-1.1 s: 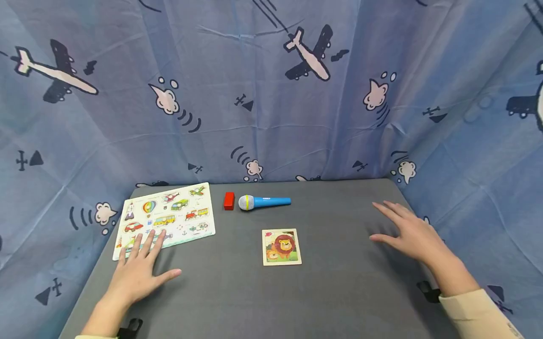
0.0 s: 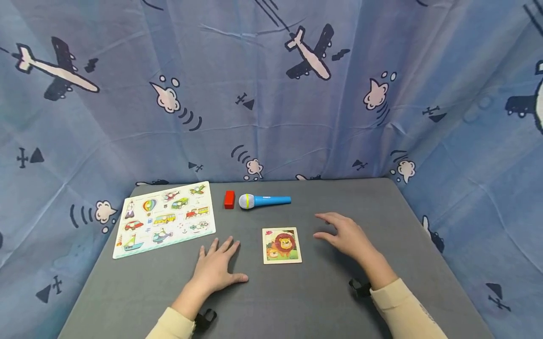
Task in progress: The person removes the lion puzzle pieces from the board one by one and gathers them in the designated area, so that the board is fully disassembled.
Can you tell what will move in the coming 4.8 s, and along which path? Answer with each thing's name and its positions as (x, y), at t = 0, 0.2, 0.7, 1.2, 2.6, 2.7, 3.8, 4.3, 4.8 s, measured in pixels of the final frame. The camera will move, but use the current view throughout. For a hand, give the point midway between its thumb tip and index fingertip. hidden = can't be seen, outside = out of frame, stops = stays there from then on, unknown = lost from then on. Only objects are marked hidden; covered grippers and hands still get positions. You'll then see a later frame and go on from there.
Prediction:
cream puzzle piece with pink mark: (271, 235) (271, 235) (271, 235) (270, 234) (272, 233) (271, 233) (306, 215) (323, 216) (323, 217)
left hand: (254, 259) (267, 248) (277, 248) (277, 247) unknown
right hand: (323, 226) (308, 229) (281, 234) (280, 236) (278, 235) (279, 235) (317, 210) (333, 210) (331, 209)

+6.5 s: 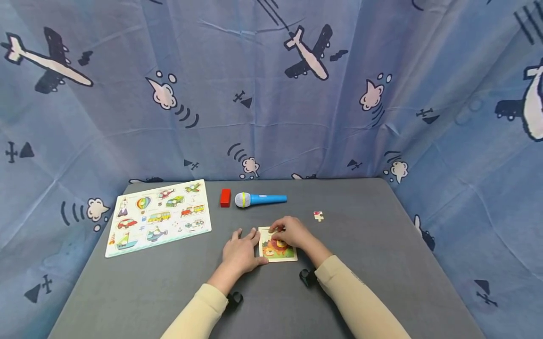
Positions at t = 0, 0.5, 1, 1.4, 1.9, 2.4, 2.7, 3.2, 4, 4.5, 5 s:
puzzle piece with lion's mane top: (276, 233) (277, 233) (277, 232) (279, 229) (313, 212) (328, 209) (330, 212) (331, 214) stops
right hand: (280, 235) (280, 235) (280, 234) (283, 227) (321, 211) (337, 207) (340, 209) (340, 206) (320, 202) (306, 213) (291, 230)

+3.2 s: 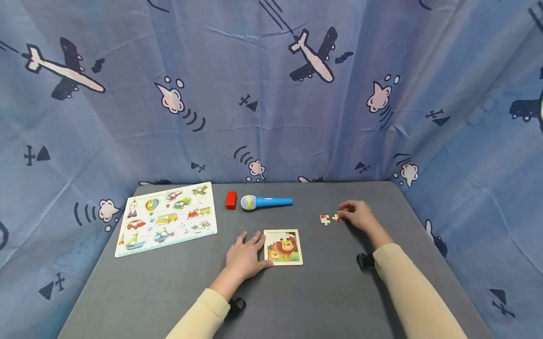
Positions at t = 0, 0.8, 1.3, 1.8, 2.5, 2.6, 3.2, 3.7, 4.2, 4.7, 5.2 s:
corner puzzle piece with mane and foliage: (292, 236) (292, 236) (292, 236) (292, 236) (292, 236) (292, 236) (293, 233) (302, 222) (328, 209) (350, 208) (354, 217)
right hand: (346, 209) (326, 205) (311, 216) (296, 233) (297, 239) (296, 239) (298, 235) (309, 222) (336, 209) (359, 203) (365, 213)

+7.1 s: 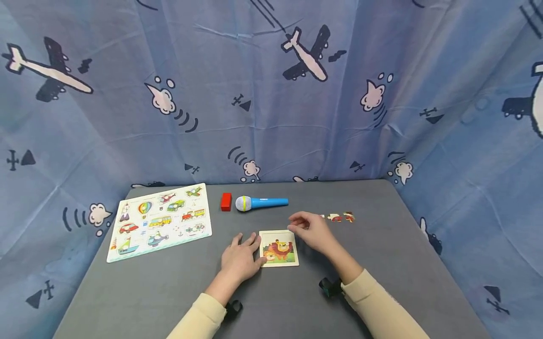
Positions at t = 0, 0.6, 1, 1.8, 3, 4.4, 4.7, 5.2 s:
green and orange puzzle piece: (268, 249) (268, 249) (267, 247) (271, 244) (323, 232) hidden hidden (324, 233)
right hand: (297, 223) (276, 246) (276, 248) (277, 241) (332, 228) (309, 224) (299, 230) (287, 243)

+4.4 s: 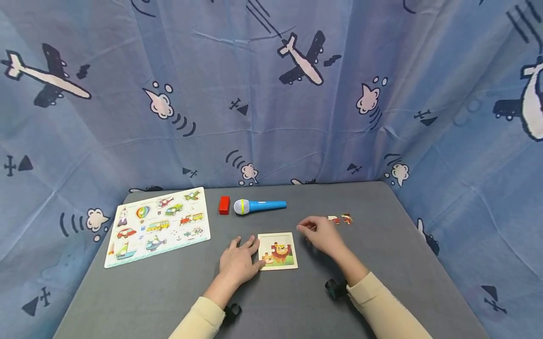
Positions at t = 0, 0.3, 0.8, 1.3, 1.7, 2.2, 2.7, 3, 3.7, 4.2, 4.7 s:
orange and brown lion face puzzle piece: (278, 250) (278, 250) (278, 250) (277, 249) (277, 248) (287, 233) (320, 222) (332, 227) (337, 232) stops
right hand: (307, 226) (297, 232) (285, 245) (284, 249) (284, 247) (296, 232) (329, 218) (339, 220) (345, 228) (340, 222) (317, 225)

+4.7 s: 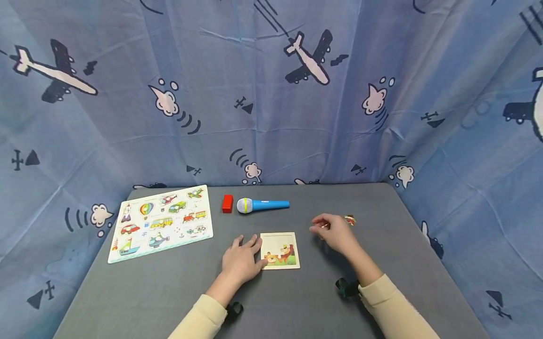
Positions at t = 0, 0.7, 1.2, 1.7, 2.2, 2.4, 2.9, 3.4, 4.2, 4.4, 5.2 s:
edge puzzle piece with lion's cheek: (289, 250) (289, 250) (290, 249) (290, 245) (322, 231) (339, 231) (352, 233) (353, 233) hidden hidden (354, 234)
right hand: (321, 225) (299, 244) (298, 249) (301, 243) (332, 228) (349, 226) (364, 230) (365, 231) (338, 224) (332, 226) (285, 250)

